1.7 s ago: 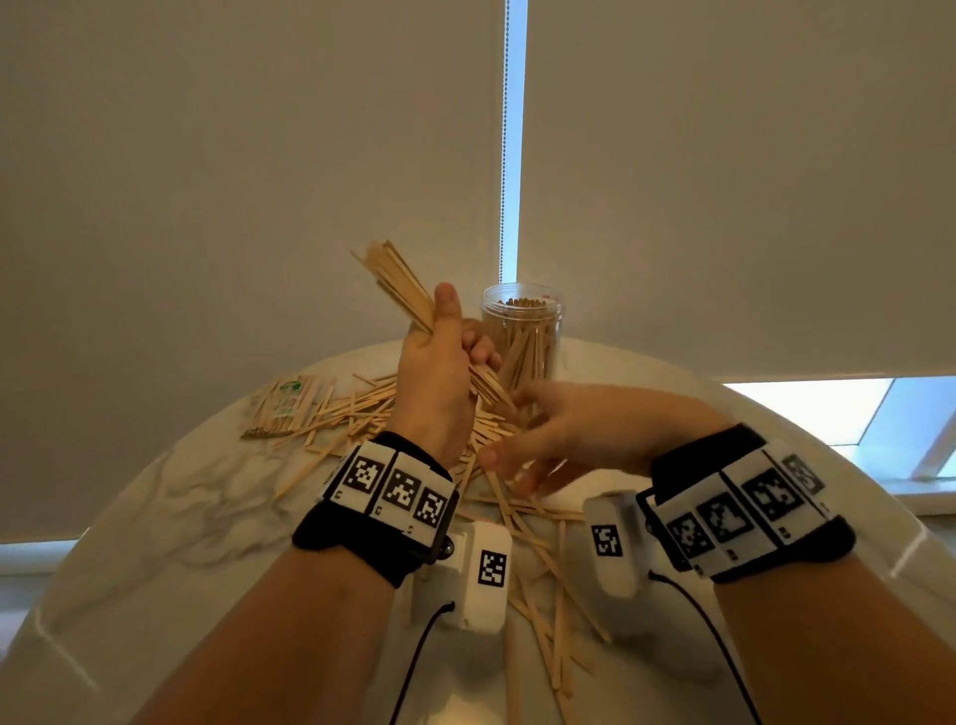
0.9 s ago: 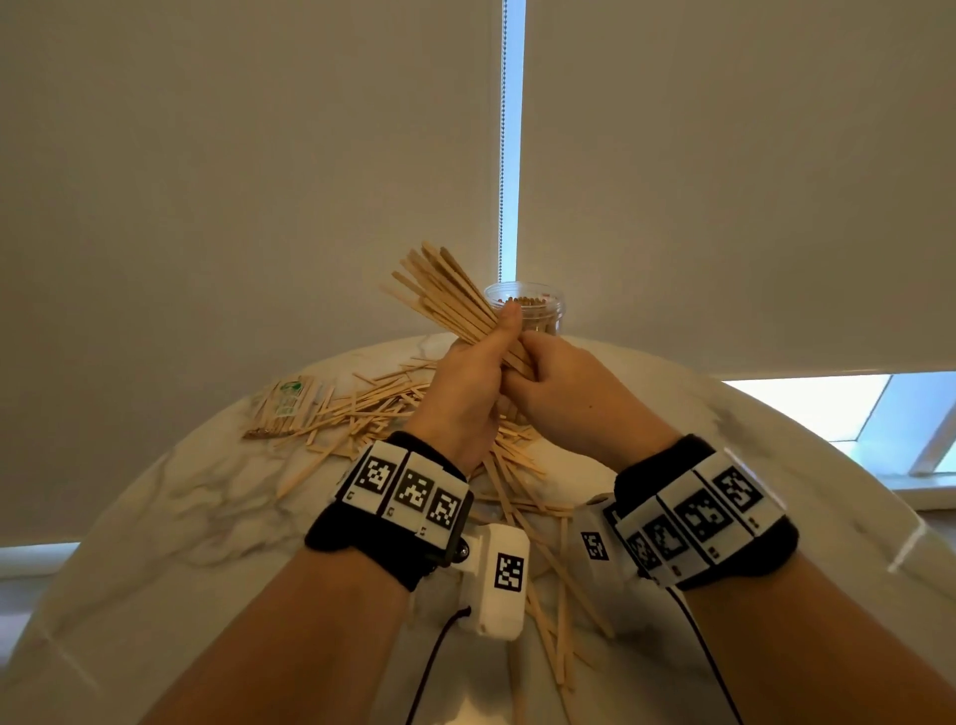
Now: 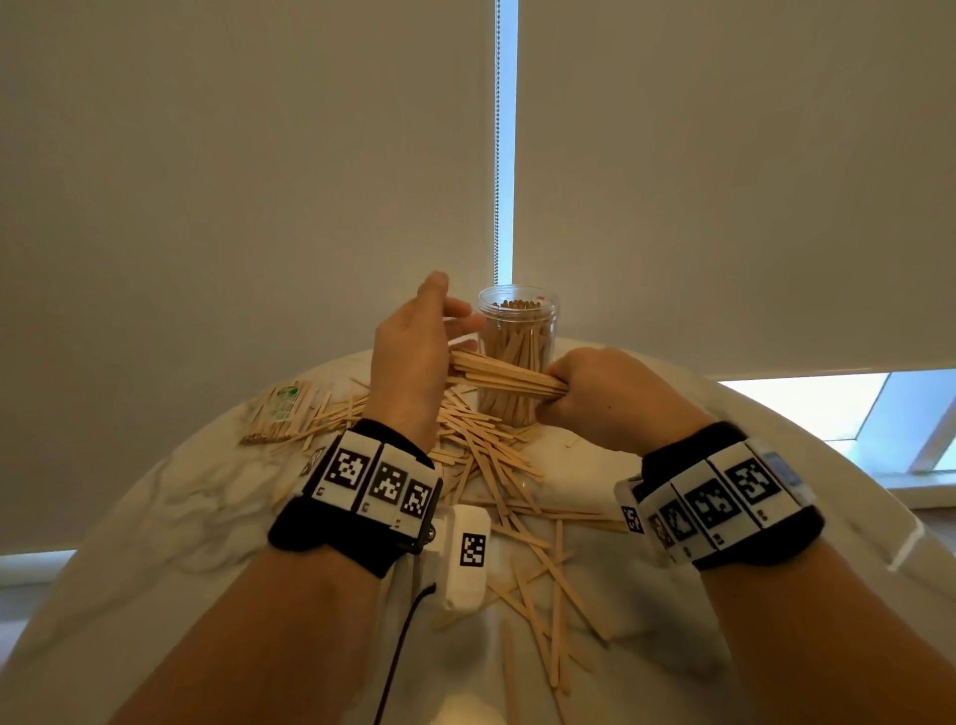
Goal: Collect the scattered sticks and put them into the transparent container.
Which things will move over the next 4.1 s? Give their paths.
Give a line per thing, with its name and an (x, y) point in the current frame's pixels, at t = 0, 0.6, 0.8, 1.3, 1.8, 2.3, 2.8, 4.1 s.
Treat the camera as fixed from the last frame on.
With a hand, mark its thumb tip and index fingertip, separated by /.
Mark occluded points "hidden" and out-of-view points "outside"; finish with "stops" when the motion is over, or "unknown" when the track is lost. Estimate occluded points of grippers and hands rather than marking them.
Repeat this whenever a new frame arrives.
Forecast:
bundle of wooden sticks: (508, 375) (491, 368) (503, 370) (485, 387) (560, 267) (518, 309) (518, 323) hidden
left hand: (448, 280)/(480, 311) (456, 311)/(463, 345) (461, 294)/(470, 318) (463, 309)/(486, 367) (533, 263)/(470, 250) (553, 334)/(486, 285) (548, 334)/(487, 288) (448, 395)/(447, 375)
right hand: (518, 402)/(532, 410) (496, 376)/(506, 365) (520, 375)/(536, 381) (475, 376)/(537, 420) (552, 253)/(607, 295) (505, 300)/(534, 287) (518, 298)/(517, 296) (611, 420)/(581, 411)

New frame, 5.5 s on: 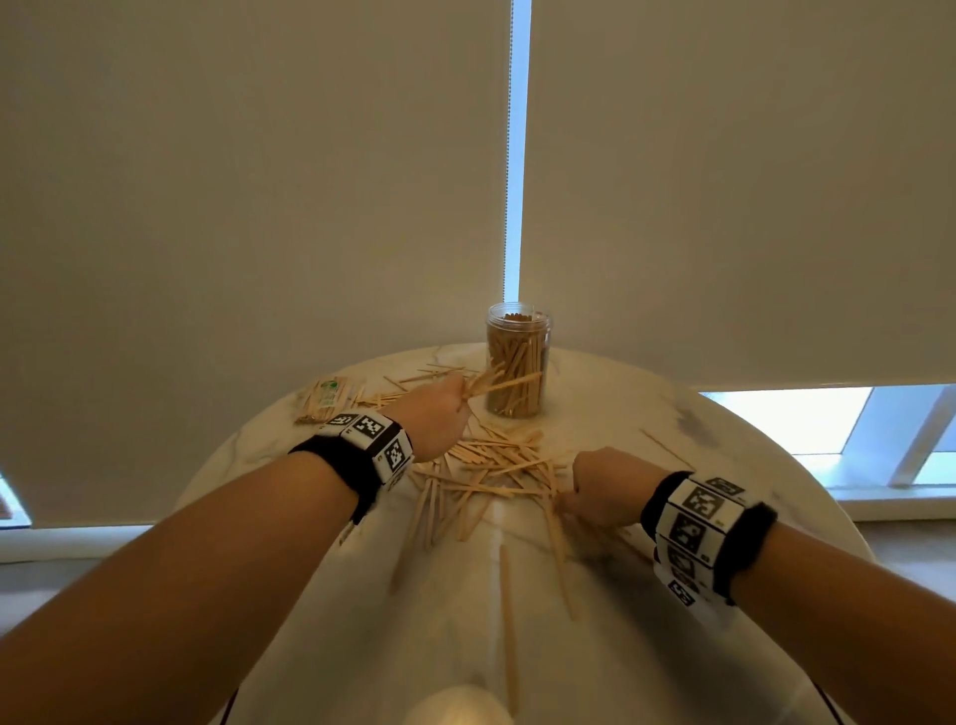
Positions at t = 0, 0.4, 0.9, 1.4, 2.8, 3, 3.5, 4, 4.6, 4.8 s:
bundle of wooden sticks: (481, 386) (482, 379) (465, 388) (489, 415) (465, 378) (436, 371) (408, 371) (458, 384) (444, 389) (457, 386)
left hand: (468, 397)/(460, 407) (486, 384)/(484, 415) (473, 390)/(484, 409) (528, 369)/(507, 420) (489, 348)/(502, 376) (444, 355)/(460, 370) (404, 335)/(418, 342) (488, 344)/(491, 383) (459, 366)/(467, 387) (488, 366)/(481, 403)
right hand: (558, 501)/(586, 502) (559, 512)/(581, 508) (575, 520)/(585, 518) (543, 451)/(546, 464) (488, 400)/(482, 412) (457, 461)/(486, 426) (494, 491)/(493, 518) (499, 433)/(494, 459) (472, 454)/(483, 477) (501, 345)/(502, 368)

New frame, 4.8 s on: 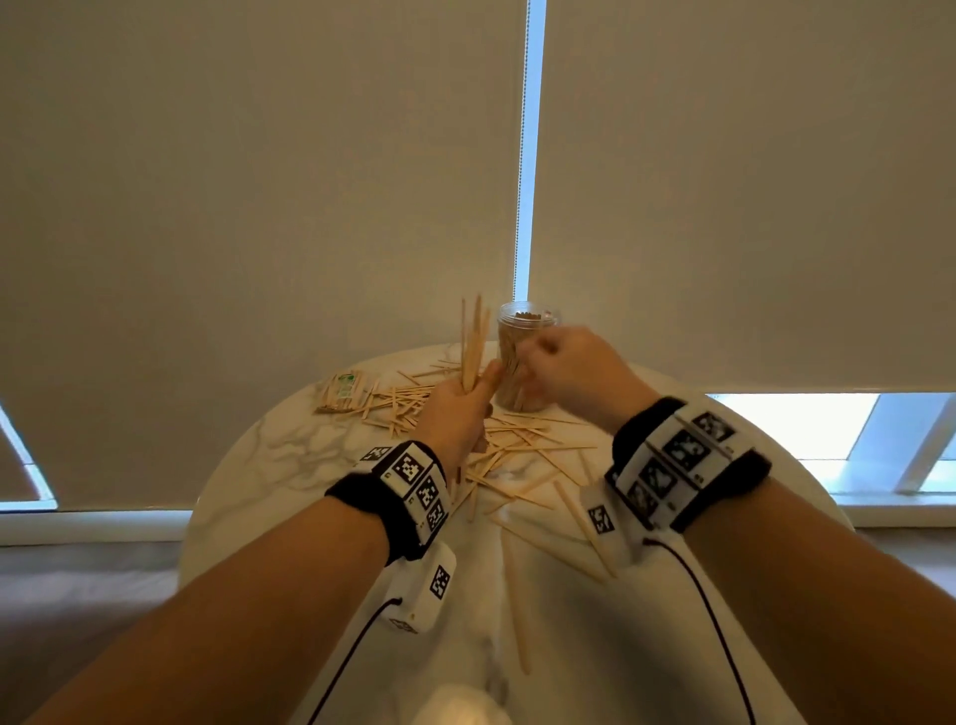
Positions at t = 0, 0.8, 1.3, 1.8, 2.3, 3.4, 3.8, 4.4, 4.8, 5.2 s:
bundle of wooden sticks: (472, 377) (466, 401) (481, 387) (509, 417) (523, 412) (526, 318) (526, 325) (524, 333) hidden hidden
left hand: (501, 359)/(494, 394) (473, 350)/(483, 377) (483, 359)/(513, 372) (503, 356)/(521, 396) (508, 377)/(503, 407) (550, 343)/(520, 318) (543, 350)/(513, 315) (547, 345)/(515, 312) (541, 347)/(509, 312) (550, 348)/(519, 324)
right hand: (515, 338)/(515, 360) (498, 364)/(516, 363) (482, 418)/(485, 442) (508, 439)/(525, 453) (513, 418)/(541, 425) (505, 305)/(535, 305) (523, 309)/(529, 310) (512, 320)/(522, 316) (519, 317)/(515, 315) (526, 278)/(533, 294)

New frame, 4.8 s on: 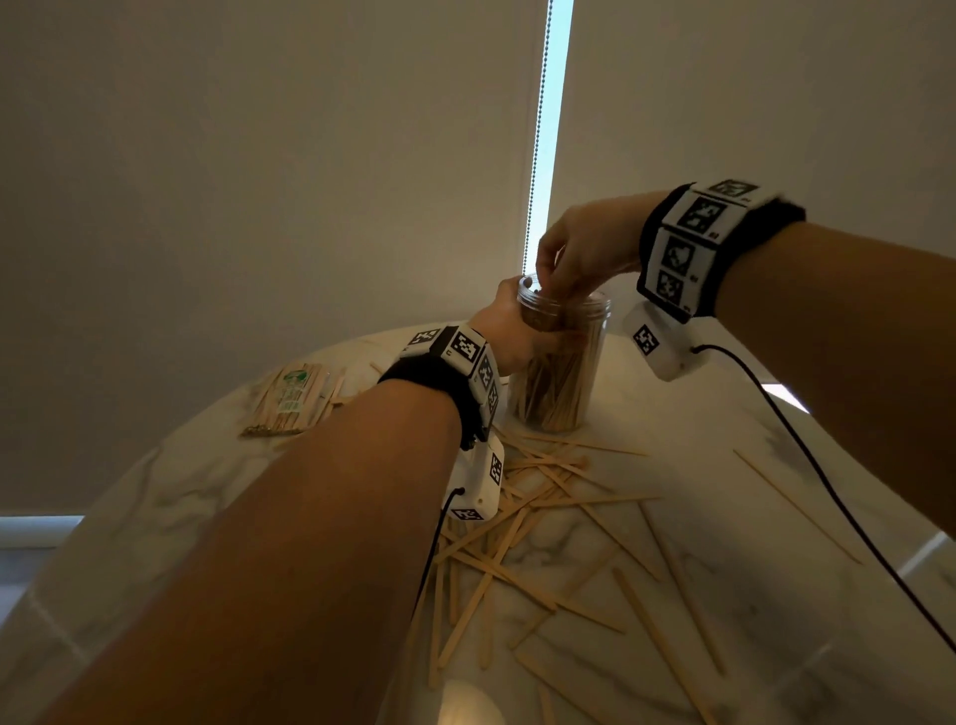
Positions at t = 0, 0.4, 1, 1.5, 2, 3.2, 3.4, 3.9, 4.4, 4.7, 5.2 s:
bundle of wooden sticks: hidden hidden hidden hidden hidden (446, 538) (460, 499) (527, 481) (454, 420) (434, 489) (474, 558)
left hand: (584, 344)/(529, 285) (600, 346)/(543, 303) (459, 505)/(371, 537) (486, 602)/(452, 605) (464, 570)/(442, 553) (478, 534)/(426, 552) (461, 501)/(431, 540) (555, 397)/(576, 438) (456, 377)/(481, 454) (494, 486)/(423, 556) (444, 611)/(425, 583)
right hand: (550, 296)/(544, 292) (569, 235)/(576, 261) (716, 542)/(736, 560) outside/(578, 672) outside/(672, 709) (651, 702)/(658, 677) (659, 691)/(666, 678) (546, 465)/(536, 477) (517, 404)/(506, 418) (478, 550)/(507, 521) (566, 609)/(571, 580)

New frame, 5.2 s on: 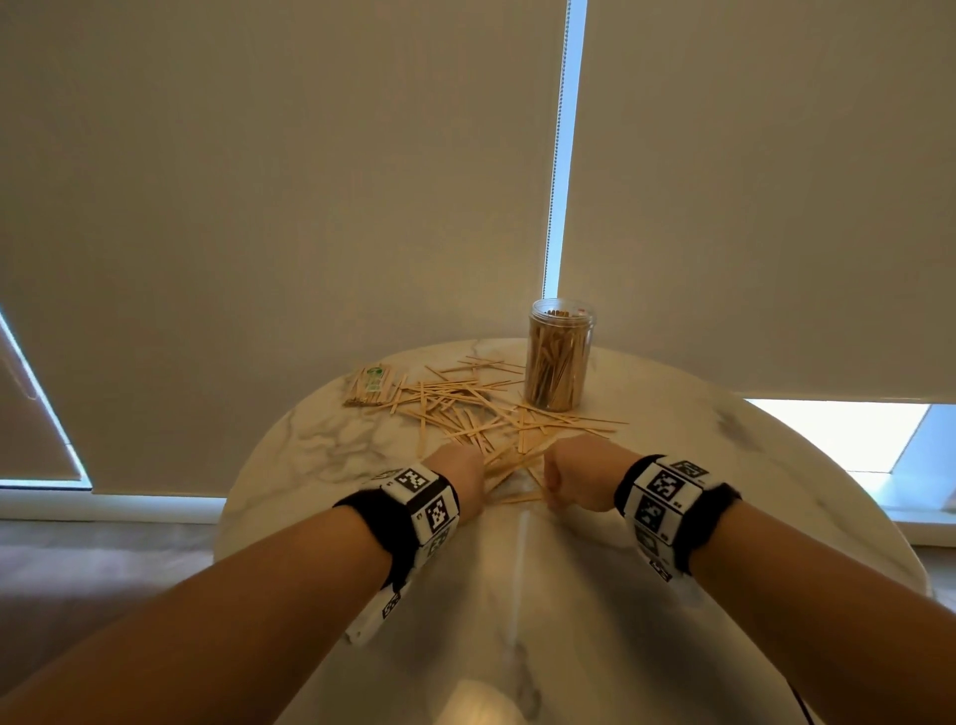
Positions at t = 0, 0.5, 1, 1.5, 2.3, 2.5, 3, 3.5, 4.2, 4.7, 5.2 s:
bundle of wooden sticks: (496, 466) (506, 467) (492, 429) (506, 405) (502, 429) (543, 434) (502, 429) (483, 378) (504, 403) (525, 423) (523, 417)
left hand: (477, 492)/(466, 482) (476, 487)/(467, 484) (506, 428)/(523, 437) (510, 393)/(540, 400) (538, 392)/(513, 441) (585, 438)/(550, 472) (527, 376)/(524, 400) (483, 345)/(509, 359) (469, 291)/(456, 311) (501, 356)/(501, 408) (523, 361)/(520, 392)
right hand: (551, 496)/(557, 487) (579, 513)/(590, 511) (547, 442)/(548, 454) (521, 411)/(527, 427) (549, 327)/(545, 349) (550, 338)/(541, 370) (540, 337)/(545, 345) (501, 455)/(512, 445) (515, 434)/(530, 462) (517, 439)/(547, 457) (515, 444)/(539, 440)

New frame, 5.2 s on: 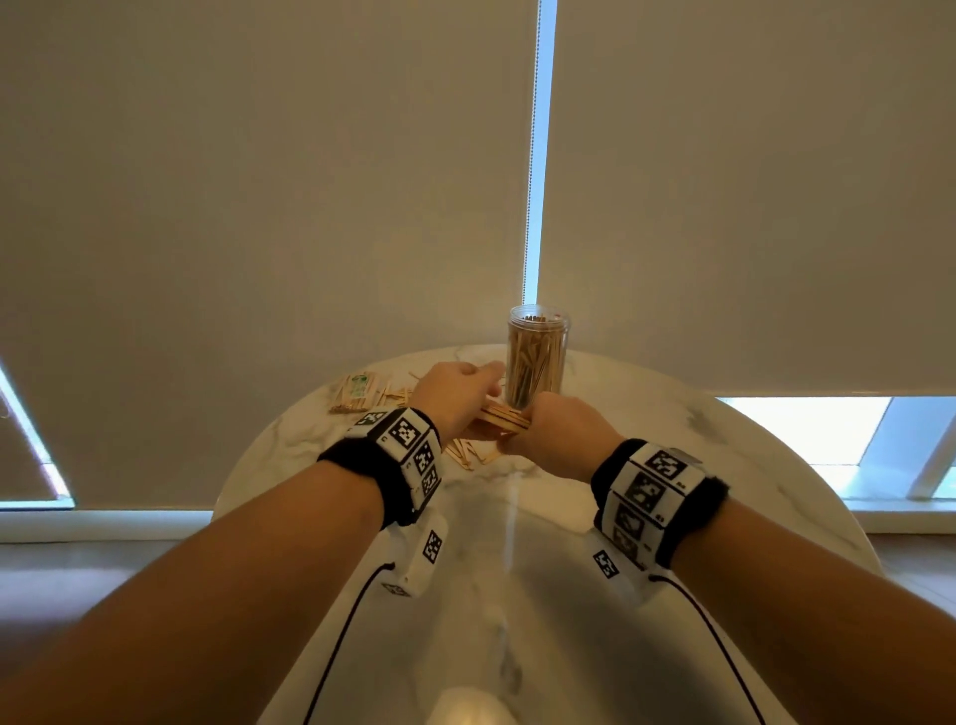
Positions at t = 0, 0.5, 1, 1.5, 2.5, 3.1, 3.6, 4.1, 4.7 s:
bundle of wooden sticks: (502, 416) (512, 360) (539, 303) (537, 330) hidden hidden hidden hidden hidden
small bunch of wooden sticks: hidden hidden hidden hidden hidden hidden hidden (445, 437) (489, 423)
left hand: (500, 363)/(498, 392) (465, 339)/(487, 374) (557, 339)/(494, 300) (552, 353)/(514, 318) (530, 372)/(491, 342) (487, 430)/(460, 420) (454, 447)/(448, 432) (435, 454)/(426, 438) (516, 378)/(512, 422)
right hand: (495, 442)/(517, 438) (521, 337)/(540, 368) (539, 288)/(568, 290) (533, 324)/(532, 321) (539, 308)/(551, 327) (518, 444)/(546, 435) (535, 440)/(535, 437) (564, 476)/(566, 477) (499, 433)/(487, 437)

